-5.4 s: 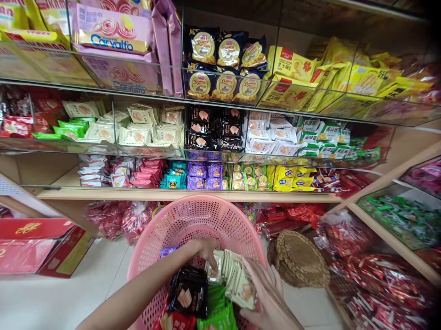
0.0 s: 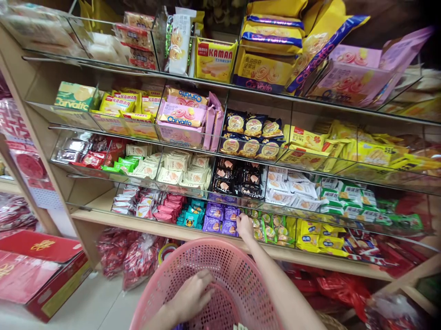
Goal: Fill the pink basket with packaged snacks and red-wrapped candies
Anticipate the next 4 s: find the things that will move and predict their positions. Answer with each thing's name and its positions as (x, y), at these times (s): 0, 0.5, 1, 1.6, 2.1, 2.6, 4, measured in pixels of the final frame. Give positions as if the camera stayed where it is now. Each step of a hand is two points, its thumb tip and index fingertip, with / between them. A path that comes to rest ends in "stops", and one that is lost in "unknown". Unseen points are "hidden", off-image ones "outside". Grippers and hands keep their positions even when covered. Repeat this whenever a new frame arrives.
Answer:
purple biscuit packet: hidden (242, 228) (219, 253) (193, 259) (195, 265) stops
left hand: (212, 290)/(218, 289) (213, 292)/(218, 291) (198, 251)/(210, 259) (194, 255)/(197, 254) (196, 258)/(200, 259) (198, 261)/(202, 263) (197, 258)/(204, 259)
right hand: (239, 217)/(237, 219) (242, 215)/(240, 217) (230, 251)/(231, 258) (220, 219)/(219, 222) unknown

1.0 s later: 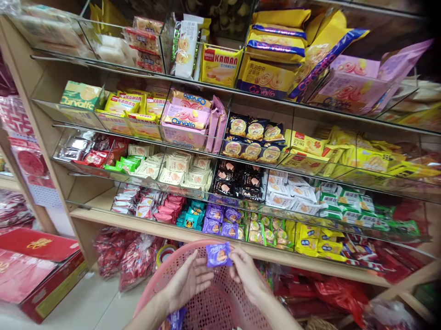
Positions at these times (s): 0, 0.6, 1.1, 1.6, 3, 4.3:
purple biscuit packet: (218, 255) (192, 261) (195, 266) (196, 269) (197, 265) (196, 262)
left hand: (198, 252)/(210, 261) (194, 256)/(196, 255) (196, 260)/(200, 260) (197, 262)/(201, 264) (197, 259)/(204, 260) (192, 255)/(199, 256)
right hand: (229, 253)/(230, 260) (220, 221)/(219, 224) unknown

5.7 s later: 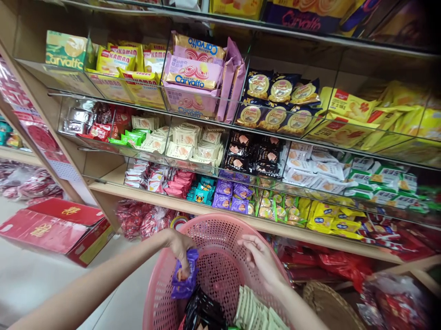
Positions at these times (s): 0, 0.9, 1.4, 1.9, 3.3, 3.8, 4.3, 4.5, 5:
purple biscuit packet: (185, 270) (182, 280) (185, 284) (179, 292) stops
purple biscuit packet: (239, 205) (239, 205) (239, 205) (239, 205) (239, 205) (237, 204) (238, 204) (238, 203) (209, 240)
left hand: (190, 281)/(191, 274) (184, 287)/(190, 276) (187, 292)/(188, 292) unknown
right hand: (244, 241)/(242, 238) (244, 250)/(242, 246) (248, 252)/(246, 249) (248, 251)/(246, 249) (239, 203)/(235, 194) (239, 205)/(235, 195) (240, 207)/(238, 201) (240, 206)/(240, 202) (212, 236)/(214, 228)

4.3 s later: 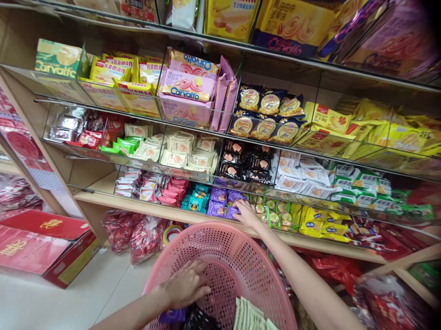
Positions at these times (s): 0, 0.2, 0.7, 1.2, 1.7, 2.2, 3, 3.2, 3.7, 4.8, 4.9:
purple biscuit packet: (233, 212) (233, 211) (205, 251) (176, 296) (174, 301) (170, 310) (171, 320) stops
left hand: (209, 291)/(208, 288) (210, 287)/(209, 286) (188, 233)/(194, 229) (175, 239)/(181, 235) (175, 241)/(182, 236) (176, 241)/(183, 236) (176, 241)/(182, 235) (176, 241)/(182, 235) (176, 241)/(181, 236) (217, 240)/(223, 222) (219, 241)/(222, 221)
right hand: (235, 214)/(233, 208) (235, 213)/(235, 209) (207, 247)/(210, 237) (179, 293)/(182, 275) (181, 293)/(182, 278) (167, 312)/(164, 296) (187, 253)/(183, 245) (221, 205)/(221, 199) (219, 198)/(229, 192) (222, 199)/(224, 199) (222, 200)/(224, 198)

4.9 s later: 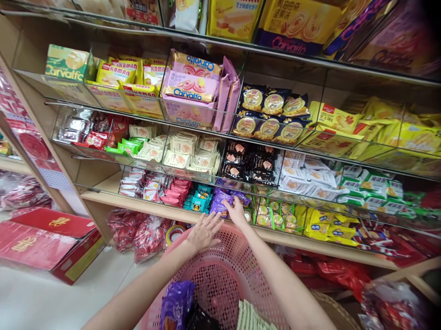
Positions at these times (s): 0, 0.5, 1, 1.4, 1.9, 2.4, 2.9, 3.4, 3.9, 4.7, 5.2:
bunch of purple biscuit packets: (222, 201) (221, 205) (222, 207) (227, 212) (204, 250) (198, 256) (178, 289) (181, 306) (182, 304) (185, 303) (180, 313)
bunch of black snack packets: (202, 319) (202, 319) (202, 319) (202, 319) (202, 319) (202, 319) (202, 319) (202, 319) outside outside outside
left hand: (221, 242)/(225, 222) (220, 242)/(224, 221) (217, 244)/(222, 223) (214, 240)/(207, 218) (198, 248)/(204, 237) (195, 244)/(202, 237) (182, 256)/(177, 243) (184, 324)/(175, 281) (186, 308)/(176, 280) (186, 316)/(192, 288) (182, 300)/(176, 286)
right hand: (225, 200)/(227, 199) (222, 207)/(225, 204) (223, 213)/(227, 204) (227, 219)/(231, 213) (205, 263)/(211, 247) (207, 253)/(208, 232) (195, 294)/(197, 255) (239, 308)/(233, 284) outside/(205, 311) outside/(194, 320) outside/(193, 321)

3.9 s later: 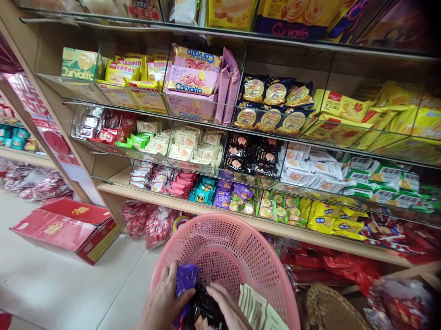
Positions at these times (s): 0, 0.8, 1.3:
left hand: (190, 285)/(181, 262) (189, 292)/(195, 269) (186, 278)/(181, 267)
right hand: (208, 329)/(207, 289) outside/(197, 296) outside/(196, 296)

